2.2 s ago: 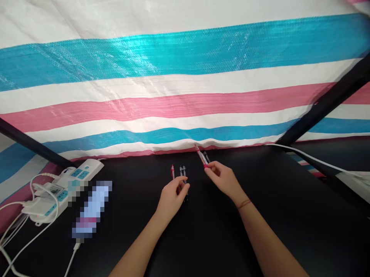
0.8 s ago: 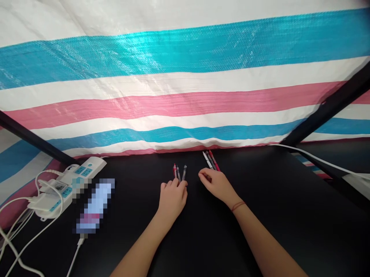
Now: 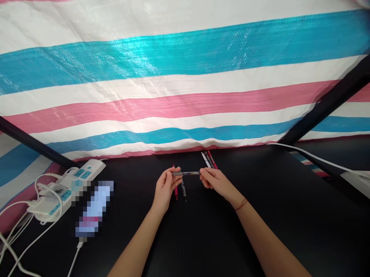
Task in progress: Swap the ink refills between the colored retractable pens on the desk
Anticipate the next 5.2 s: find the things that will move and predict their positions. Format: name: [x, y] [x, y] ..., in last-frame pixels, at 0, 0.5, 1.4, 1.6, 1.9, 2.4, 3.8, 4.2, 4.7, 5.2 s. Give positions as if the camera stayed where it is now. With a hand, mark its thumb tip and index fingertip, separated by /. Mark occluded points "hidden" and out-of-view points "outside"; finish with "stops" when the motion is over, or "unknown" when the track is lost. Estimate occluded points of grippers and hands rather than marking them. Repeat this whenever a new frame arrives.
gray retractable pen: [186, 174] [180, 174] [179, 175] [176, 176] [180, 173] [187, 172] [188, 177] stops
left hand: [171, 170]/[176, 169] [165, 168]/[167, 171] [165, 169]/[169, 170] [162, 167]/[164, 170] [163, 167]/[165, 170] [172, 175]/[176, 172] [180, 183]/[182, 183] [179, 181]/[182, 178] [178, 180]/[182, 172] [179, 180]/[182, 176]
right hand: [199, 168]/[202, 181] [193, 173]/[194, 183] [191, 175]/[192, 186] [187, 178]/[189, 186] [192, 176]/[189, 174] [201, 167]/[198, 169] [198, 171]/[199, 172] [199, 170]/[198, 171] [200, 169]/[200, 173] [201, 167]/[204, 176]

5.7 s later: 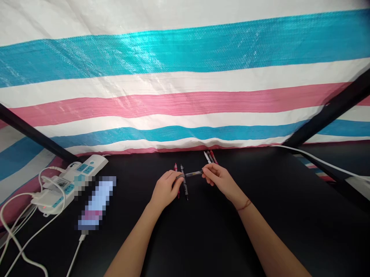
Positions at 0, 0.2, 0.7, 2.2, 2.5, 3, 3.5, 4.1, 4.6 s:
right hand: [203, 168]/[203, 173] [203, 170]/[203, 171] [202, 171]/[203, 171] [220, 160]/[222, 160] [216, 161]/[217, 161] [209, 165]/[210, 164] [204, 166]/[205, 170] [205, 166]/[204, 172] [203, 172]/[203, 171]

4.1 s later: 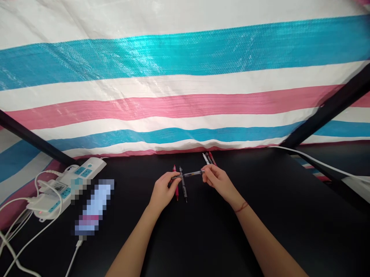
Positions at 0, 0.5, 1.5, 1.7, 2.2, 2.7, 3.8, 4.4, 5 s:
gray retractable pen: [190, 175] [190, 175] [192, 177] [191, 176] [191, 176] [192, 179] [198, 176] [198, 188] [199, 188]
pink retractable pen: [177, 190] [177, 190] [177, 190] [177, 190] [177, 190] [177, 190] [177, 173] stops
left hand: [178, 178]/[180, 176] [178, 178]/[180, 176] [179, 180]/[182, 177] [179, 180]/[182, 177] [180, 180]/[184, 176] [183, 182]/[185, 187] [194, 188]/[196, 192] [197, 191]/[200, 194] [200, 192]/[201, 195]
right hand: [203, 168]/[203, 174] [202, 174]/[201, 173] [204, 173]/[205, 177] [203, 175]/[203, 176] [203, 175]/[201, 176] [203, 176]/[200, 173] [201, 171]/[204, 162] [198, 175]/[200, 167] [197, 176]/[198, 167]

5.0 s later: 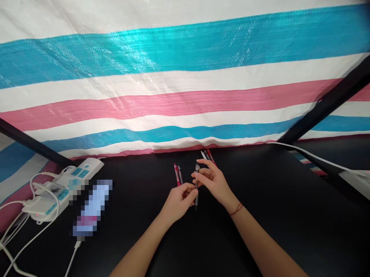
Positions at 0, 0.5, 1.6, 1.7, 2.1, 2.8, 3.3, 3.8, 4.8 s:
gray retractable pen: [197, 187] [198, 187] [198, 189] [196, 186] [182, 172] [216, 160] stops
gray retractable pen: [180, 175] [180, 175] [180, 175] [180, 175] [181, 174] [181, 172] [183, 184] [186, 186] [180, 173]
pink retractable pen: [176, 175] [176, 175] [176, 175] [176, 175] [176, 175] [177, 169] [178, 170] [179, 170] [171, 182]
left hand: [198, 191]/[199, 194] [199, 192]/[199, 194] [200, 192]/[199, 195] [197, 189]/[197, 191] [188, 179]/[187, 178] [184, 186]/[187, 182] [178, 182]/[183, 180] [175, 181]/[180, 180] [166, 167]/[167, 168]
right hand: [195, 175]/[196, 165] [195, 175]/[195, 165] [195, 175]/[195, 165] [195, 174]/[194, 163] [190, 180]/[190, 181] [219, 164]/[217, 165] [194, 185]/[180, 179] [196, 180]/[190, 183] [192, 171]/[194, 184]

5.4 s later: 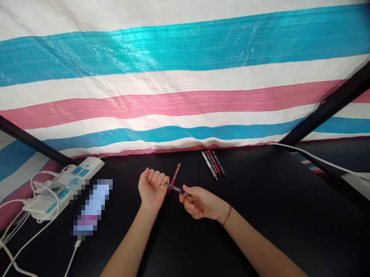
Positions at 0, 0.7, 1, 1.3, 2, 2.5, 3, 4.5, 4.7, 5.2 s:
gray retractable pen: [176, 189] [184, 172] [186, 171] [185, 168] [186, 169] [187, 166] [176, 168] [188, 171] stops
left hand: [151, 167]/[147, 184] [170, 169]/[171, 168] [170, 168]/[171, 168] [169, 167]/[169, 167] [171, 168]/[171, 168] [165, 168]/[166, 167] [162, 168]/[163, 167] [172, 170]/[172, 168] stops
right hand: [182, 183]/[181, 202] [196, 171]/[195, 176] [200, 167]/[198, 166] [201, 167]/[200, 163] [200, 169]/[200, 164] [206, 165]/[206, 163] [214, 166]/[210, 165] [202, 166]/[203, 174] [203, 168]/[201, 166] [201, 170]/[201, 174]

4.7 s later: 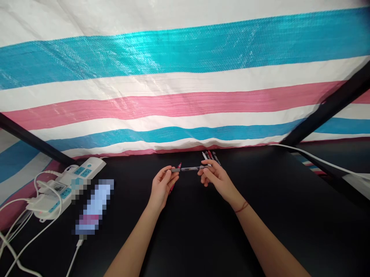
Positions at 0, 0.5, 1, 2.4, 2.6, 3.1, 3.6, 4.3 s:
gray retractable pen: [187, 168] [188, 171] [187, 172] [184, 173] [196, 173] [200, 181] [201, 190] [201, 192]
left hand: [171, 170]/[171, 168] [172, 169]/[172, 168] [172, 170]/[172, 169] [170, 169]/[170, 170] [186, 178]/[185, 177] [201, 190]/[201, 187] [205, 193]/[206, 193] [206, 193]/[205, 193]
right hand: [203, 168]/[201, 166] [201, 170]/[201, 174] [200, 173]/[200, 177] [199, 171]/[198, 178] [209, 162]/[207, 163] [203, 168]/[201, 168] [199, 172]/[201, 168] [198, 172]/[200, 168]

